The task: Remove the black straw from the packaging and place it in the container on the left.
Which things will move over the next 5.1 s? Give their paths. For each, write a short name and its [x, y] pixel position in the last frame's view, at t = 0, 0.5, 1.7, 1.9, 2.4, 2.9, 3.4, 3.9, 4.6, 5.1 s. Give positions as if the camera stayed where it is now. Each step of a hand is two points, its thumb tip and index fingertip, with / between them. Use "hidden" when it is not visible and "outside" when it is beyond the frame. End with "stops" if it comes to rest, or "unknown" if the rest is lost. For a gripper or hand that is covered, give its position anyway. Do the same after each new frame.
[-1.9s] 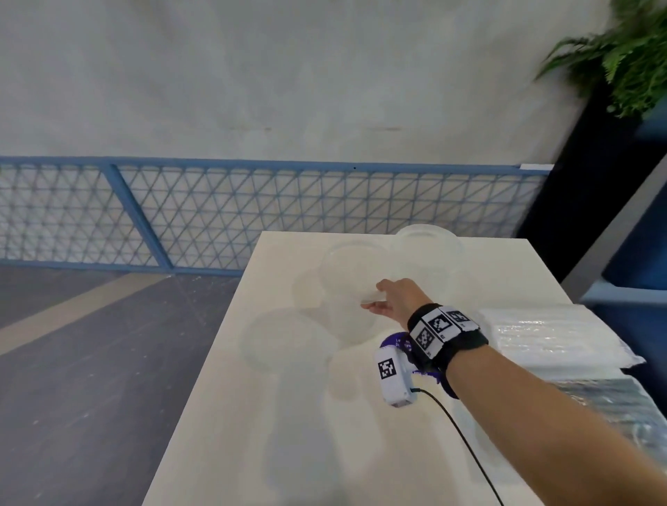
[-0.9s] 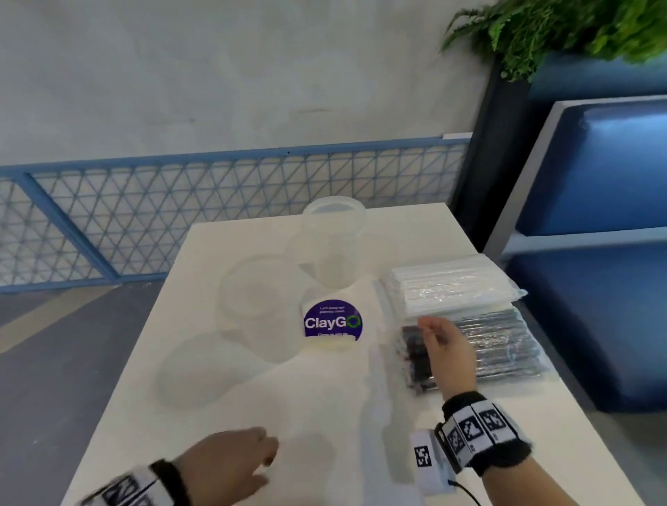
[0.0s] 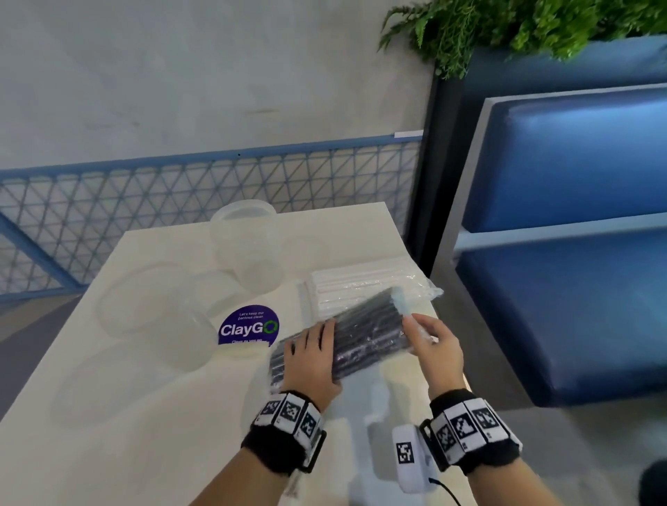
clear plastic packaging bag for black straws: [342, 340] [224, 374] [45, 428] [33, 433] [17, 438] [7, 437] [9, 418] [19, 421] [39, 422] [23, 419]
bunch of wrapped black straws: hidden hidden hidden hidden hidden hidden hidden hidden [76, 322] [97, 324]
left hand: [338, 373]/[331, 316] [229, 417]/[235, 369] [103, 414]/[87, 378] [88, 421]/[84, 378] [97, 425]/[86, 381] [81, 438]/[81, 386] [56, 439]/[58, 378] [70, 423]/[59, 364] [75, 422]/[58, 373] [71, 426]/[52, 366]
right hand: [405, 318]/[409, 314] [269, 312]/[278, 295] [128, 360]/[127, 365] [109, 374]/[107, 379] [76, 325]/[60, 314] [76, 290]/[51, 293] [48, 375]/[35, 346] [83, 358]/[72, 369] [99, 275]/[85, 272] [61, 322]/[85, 304]

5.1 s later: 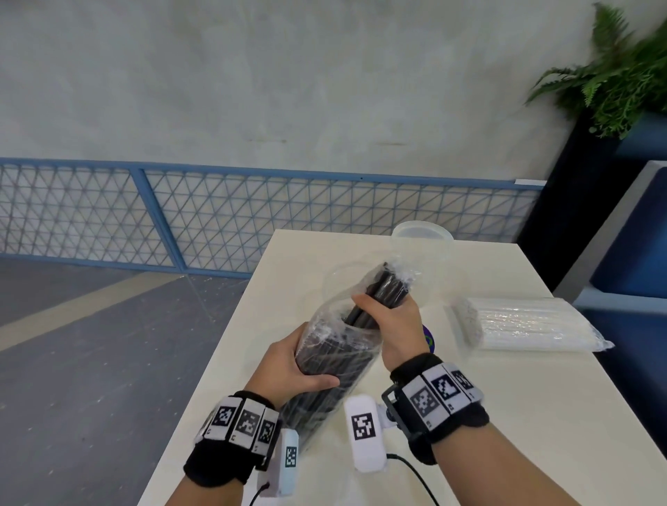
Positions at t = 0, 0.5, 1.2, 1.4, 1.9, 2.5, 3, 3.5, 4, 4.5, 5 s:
clear plastic packaging bag for black straws: [329, 365] [329, 361] [324, 363] [313, 360] [294, 346] [285, 326] [294, 327] [301, 347] [308, 353] [307, 351] [302, 357]
bunch of wrapped black straws: [375, 303] [384, 284] [393, 261] [406, 246] [416, 243] [417, 224] [363, 277] stops
left hand: [339, 382]/[329, 329] [340, 375]/[329, 325] [333, 373]/[321, 329] [322, 365]/[308, 325] [299, 345]/[281, 317] [294, 319]/[267, 300] [301, 331]/[279, 308] [313, 366]/[293, 321] [319, 373]/[297, 320] [314, 373]/[293, 324] [315, 381]/[294, 329]
right hand: [353, 295]/[365, 284] [371, 267]/[385, 254] [346, 282]/[359, 274] [369, 248]/[378, 246] [394, 232]/[396, 237] [388, 225]/[407, 223] [365, 263]/[390, 247] [318, 312]/[330, 278] [332, 347]/[333, 300] [331, 325]/[329, 298] [305, 357]/[318, 314]

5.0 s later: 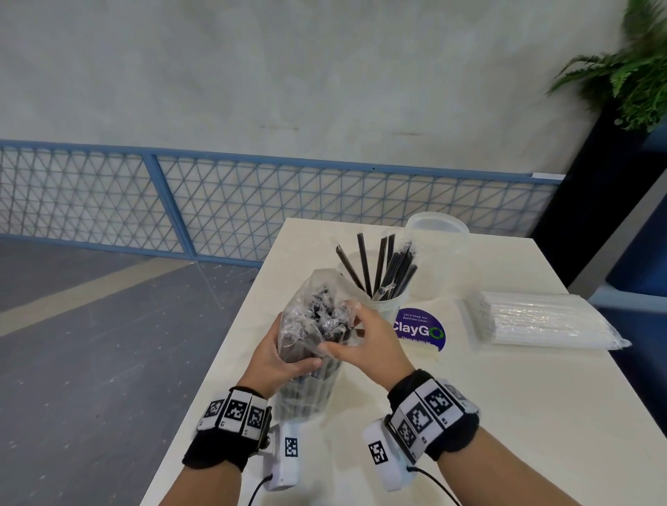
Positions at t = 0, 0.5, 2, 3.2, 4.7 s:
clear plastic packaging bag for black straws: [316, 344] [324, 337] [306, 336] [308, 322] [313, 328]
bunch of wrapped black straws: hidden [349, 312] [403, 270] [395, 255] hidden
left hand: [328, 368]/[307, 316] [328, 356]/[309, 311] [314, 342]/[299, 313] [314, 328]/[298, 303] [319, 338]/[307, 309]
right hand: [319, 344]/[332, 302] [327, 307]/[344, 298] [427, 227]/[429, 229] [381, 236]/[400, 227] [327, 303]/[343, 269]

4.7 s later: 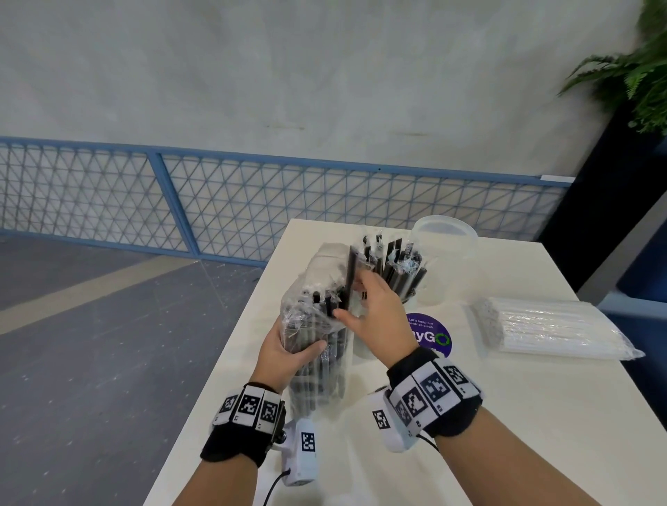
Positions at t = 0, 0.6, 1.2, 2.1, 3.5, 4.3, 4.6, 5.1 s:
clear plastic packaging bag for black straws: [317, 336] [316, 343] [314, 334] [324, 331] [313, 321] [321, 322] stops
bunch of wrapped black straws: hidden hidden [360, 308] [377, 285] [407, 245] [381, 272] hidden hidden
left hand: [324, 345]/[311, 316] [324, 358]/[316, 328] [325, 349]/[313, 322] [333, 350]/[320, 321] [321, 325]/[307, 308] [324, 331]/[313, 313] [322, 331]/[312, 314] [321, 333]/[308, 315]
right hand: [332, 310]/[348, 275] [309, 340]/[322, 302] [341, 282]/[350, 274] [352, 284]/[362, 274] [384, 243]/[395, 240] [378, 260]/[365, 252] [387, 256]/[379, 248] [384, 287]/[394, 253]

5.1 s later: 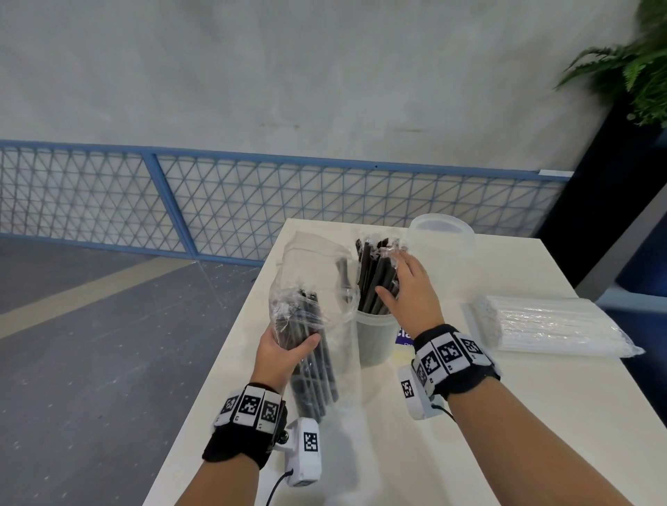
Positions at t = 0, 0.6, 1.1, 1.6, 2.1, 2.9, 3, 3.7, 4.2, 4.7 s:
clear plastic packaging bag for black straws: [313, 329] [324, 340] [323, 366] [327, 359] [334, 381] [310, 341] [303, 335] [296, 344] [304, 345] [308, 339]
bunch of wrapped black straws: [307, 353] [314, 355] [323, 362] [331, 356] [339, 376] [405, 280] [429, 267] [388, 265] stops
left hand: [316, 336]/[303, 318] [331, 355]/[321, 328] [336, 384]/[334, 348] [341, 367]/[340, 348] [350, 383]/[355, 361] [298, 345]/[300, 351] [278, 344]/[289, 352] [264, 338]/[280, 346] [275, 334]/[292, 343] [281, 329]/[298, 335]
right hand: [379, 288]/[390, 253] [328, 332]/[332, 296] [308, 368]/[312, 336] [329, 318]/[334, 305] [324, 330]/[326, 319] [444, 228]/[446, 226] [467, 213]/[467, 214] [359, 255]/[377, 233] [375, 244]/[392, 229] [374, 249]/[399, 232]

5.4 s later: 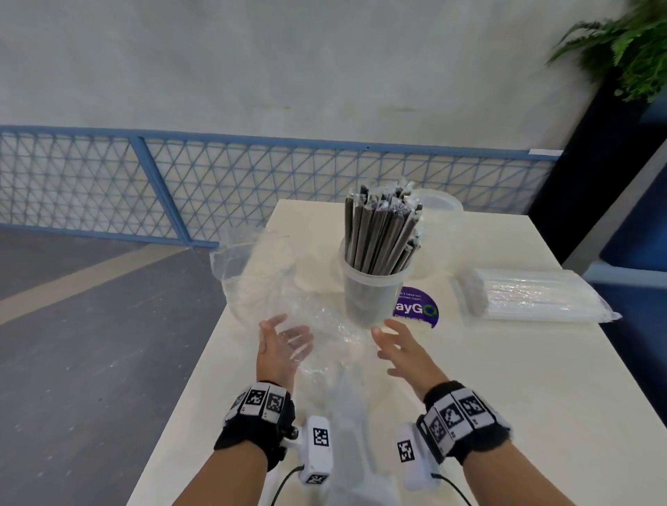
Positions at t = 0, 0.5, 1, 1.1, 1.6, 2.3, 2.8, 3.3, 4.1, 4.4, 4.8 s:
clear plastic packaging bag for black straws: [297, 318] [327, 353] [316, 359] [322, 371] [320, 383] [328, 391] [328, 390] [344, 387] stops
bunch of wrapped black straws: [379, 234] [379, 234] [379, 234] [379, 234] [379, 234] [379, 234] [379, 234] [379, 234] [385, 145] [381, 175] [383, 130]
left hand: [263, 316]/[288, 315] [304, 320]/[289, 316] [269, 321]/[274, 348] [295, 329]/[286, 353] [286, 342]/[280, 329] [311, 428]/[302, 349] [297, 414]/[270, 335] [351, 274]/[326, 217] [384, 240]/[372, 217] [366, 271]/[369, 236] [380, 237]/[372, 207]
right hand: [372, 327]/[380, 320] [370, 335]/[365, 341] [344, 355]/[361, 327] [340, 389]/[348, 341] [341, 429]/[341, 377] [363, 451]/[358, 368] [367, 432]/[371, 355] [380, 263]/[428, 215] [381, 222]/[414, 191] [374, 268]/[393, 212] [378, 225]/[395, 190]

